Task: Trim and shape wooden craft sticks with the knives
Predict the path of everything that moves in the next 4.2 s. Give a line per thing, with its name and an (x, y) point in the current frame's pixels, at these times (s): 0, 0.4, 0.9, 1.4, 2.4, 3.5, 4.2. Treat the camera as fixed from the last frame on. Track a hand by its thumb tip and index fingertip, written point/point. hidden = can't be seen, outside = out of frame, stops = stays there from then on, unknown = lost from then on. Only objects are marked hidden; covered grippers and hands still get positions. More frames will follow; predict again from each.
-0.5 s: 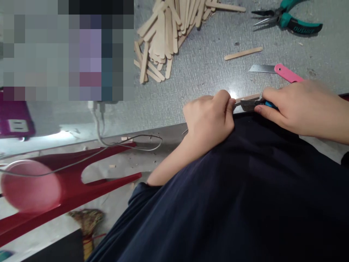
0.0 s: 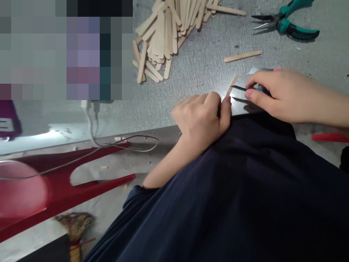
small wooden craft stick: (230, 88) (230, 92) (239, 99) (240, 102) (243, 105) (244, 107) (244, 108)
blue and black utility knife: (258, 90) (252, 84) (265, 76) (261, 99) (260, 104) (255, 102) (255, 104)
left hand: (225, 97)/(217, 110) (229, 115)/(226, 114) (225, 120)/(243, 107) (238, 114)/(243, 110) (246, 119)/(244, 114) (248, 121)/(246, 115) (252, 124)/(246, 115)
right hand: (245, 91)/(248, 96) (230, 86)/(243, 101) (253, 77)/(265, 88) (258, 98)/(264, 98) (259, 103)/(268, 101) (280, 98)/(278, 109) (284, 96)/(279, 108)

